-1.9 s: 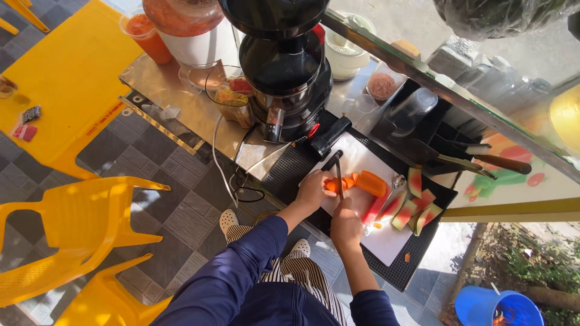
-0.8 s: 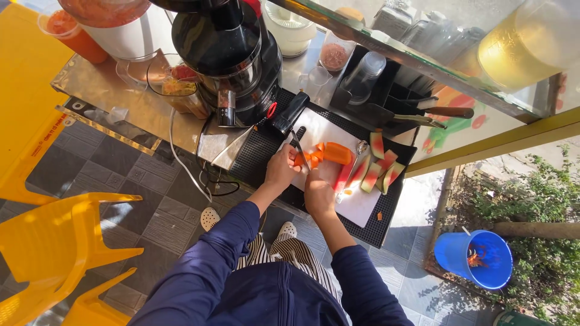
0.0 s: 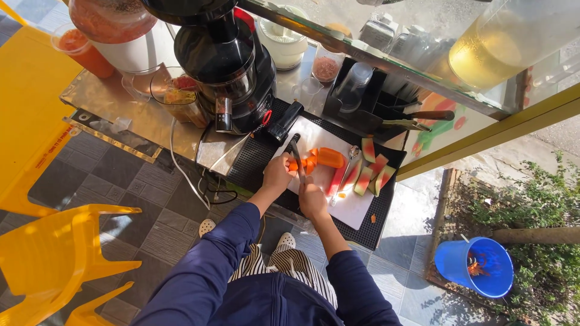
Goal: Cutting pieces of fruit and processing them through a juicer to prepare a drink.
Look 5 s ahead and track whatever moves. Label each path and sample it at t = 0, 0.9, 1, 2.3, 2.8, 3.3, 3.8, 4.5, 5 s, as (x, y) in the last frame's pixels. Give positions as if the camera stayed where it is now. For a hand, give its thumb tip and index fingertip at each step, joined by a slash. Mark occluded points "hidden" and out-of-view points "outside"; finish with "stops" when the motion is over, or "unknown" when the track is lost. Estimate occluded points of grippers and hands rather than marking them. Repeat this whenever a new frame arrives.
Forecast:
kitchen knife with wooden handle: (301, 171) (313, 172) (305, 174) (308, 167) (311, 166) (315, 169) (303, 173) (308, 168) (358, 165)
peeled carrot cut into chunks: (330, 158) (303, 132) (296, 144) (298, 158) (299, 164) (299, 161) (302, 165) (300, 163) (313, 155)
chopped carrot pieces: (302, 164) (325, 155) stops
left hand: (296, 170)/(293, 160) (305, 140)/(301, 129) (295, 151)/(295, 135) (301, 169)/(293, 156) (296, 171)/(299, 154) (299, 172)/(298, 156) (297, 168)/(296, 158) (300, 170)/(299, 156) (323, 172)/(324, 156)
right hand: (303, 183)/(310, 181) (315, 185)/(319, 188) (307, 187)/(311, 190) (310, 182)/(317, 183) (315, 180)/(322, 182) (314, 182)/(321, 183) (309, 187)/(314, 184) (308, 180)/(315, 180) (355, 176)/(367, 177)

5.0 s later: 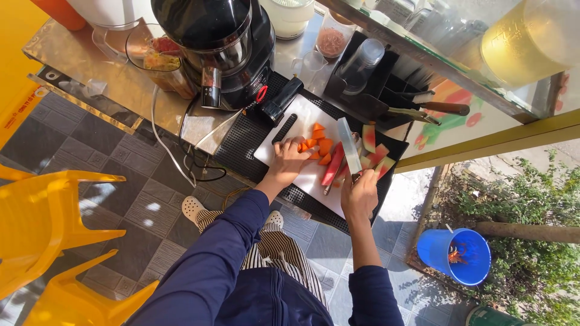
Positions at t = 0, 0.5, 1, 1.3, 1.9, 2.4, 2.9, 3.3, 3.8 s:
kitchen knife with wooden handle: (353, 161) (354, 162) (343, 171) stops
peeled carrot cut into chunks: (306, 146) (316, 148) (190, 81) outside outside outside outside outside outside
white juicer with clear pulp-filled lid: (109, 11) (109, 11) (109, 11) (109, 11) (109, 11) outside outside (113, 8) (108, 8)
left hand: (314, 164)/(317, 147) (318, 156)/(319, 140) (168, 54)/(207, 61) outside outside outside outside outside outside
right hand: (349, 172)/(361, 174) (350, 166)/(363, 162) (236, 55)/(243, 48) (38, 8)/(41, 3) outside outside outside outside/(171, 4) outside

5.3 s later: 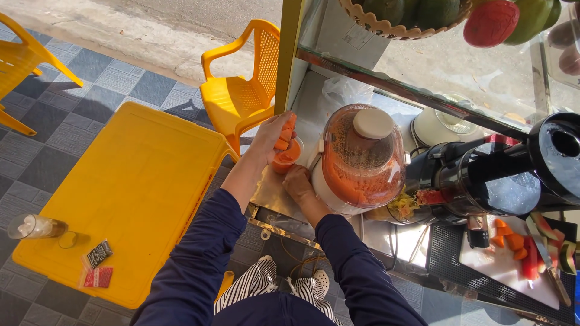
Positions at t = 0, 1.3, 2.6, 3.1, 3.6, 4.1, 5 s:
peeled carrot cut into chunks: (285, 133) (348, 117) hidden (353, 116) (333, 117) stops
white cylindrical juicer pusher: (372, 124) (374, 109) (441, 88) (443, 95) (389, 100) (364, 112) (371, 114)
left hand: (289, 112)/(292, 117) (349, 99)/(351, 101) (373, 120)/(380, 100) (360, 94)/(358, 90) (328, 103)/(331, 97) (343, 117)/(341, 107) (337, 111)/(335, 108)
right hand: (295, 176)/(301, 171) (359, 118)/(377, 91) (432, 87)/(467, 65) (439, 93)/(467, 72) (372, 110)/(395, 82) (355, 120)/(370, 99) (357, 123)/(374, 102)

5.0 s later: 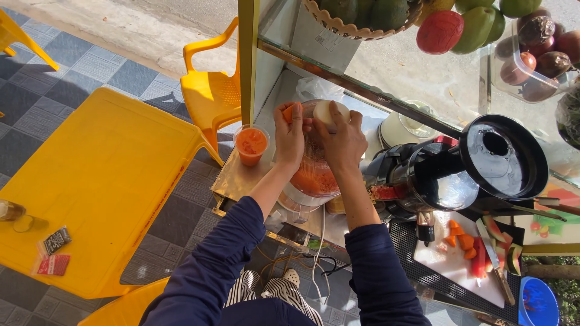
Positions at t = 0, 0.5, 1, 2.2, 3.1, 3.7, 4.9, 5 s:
white cylindrical juicer pusher: (330, 114) (328, 115) (335, 103) (347, 92) (343, 99) (333, 115) (350, 117) (350, 117)
left hand: (296, 108)/(297, 106) (296, 107)/(297, 107) (300, 110)/(296, 107) (306, 108)/(293, 94) (306, 108)/(312, 92) (318, 105)/(327, 97) (445, 124)/(469, 104) (514, 143)/(547, 128)
right hand: (317, 122)/(334, 103) (317, 120)/(333, 104) (322, 110)/(341, 90) (333, 96)/(357, 73) (329, 106)/(351, 85) (323, 124)/(336, 106) (461, 127)/(471, 100) (539, 144)/(542, 121)

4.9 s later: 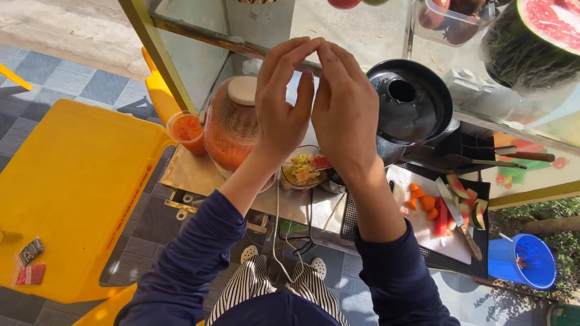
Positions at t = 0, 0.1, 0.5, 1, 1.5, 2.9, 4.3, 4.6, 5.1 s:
chopped carrot pieces: (422, 201) (422, 201) (422, 201) (389, 181) (402, 189) (195, 96) (234, 76) (240, 80) (221, 86)
white cylindrical juicer pusher: (243, 91) (243, 91) (243, 91) (243, 91) (243, 91) (242, 84) (235, 24) (251, 27) (236, 56)
left hand: (307, 72)/(316, 44) (366, 80)/(384, 55) (428, 187)/(444, 167) (390, 192)/(394, 185) (394, 183)/(398, 181) (191, 78)/(197, 79) (246, 78)/(234, 72) (258, 88)/(242, 62) (234, 92)/(226, 71)
right hand: (325, 72)/(320, 40) (400, 78)/(394, 50) (438, 183)/(437, 174) (399, 196)/(399, 189) (407, 194)/(412, 182) (239, 104)/(243, 68) (229, 39)/outside (245, 40)/outside (237, 71)/(235, 34)

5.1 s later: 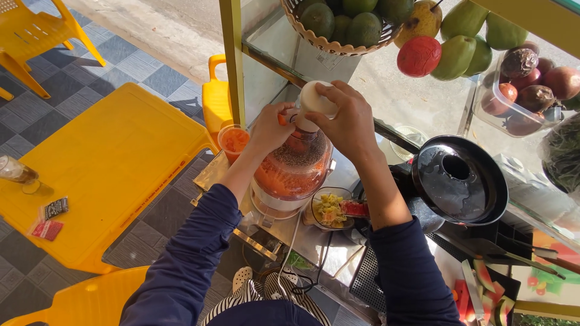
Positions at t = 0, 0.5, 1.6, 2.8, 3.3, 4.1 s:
chopped carrot pieces: (283, 119) (281, 123) (269, 112) (298, 119) hidden hidden
white cylindrical juicer pusher: (314, 103) (301, 105) (298, 120) (331, 76) (311, 101) (302, 117)
left hand: (293, 127)/(290, 106) (291, 130)/(289, 103) (267, 95)/(269, 97) (310, 123)/(306, 105) (285, 101)/(293, 95) (283, 106)/(294, 96)
right hand: (310, 116)/(320, 85) (296, 119)/(303, 98) (293, 134)/(301, 116) (326, 84)/(342, 58) (303, 111)/(316, 87) (298, 131)/(303, 115)

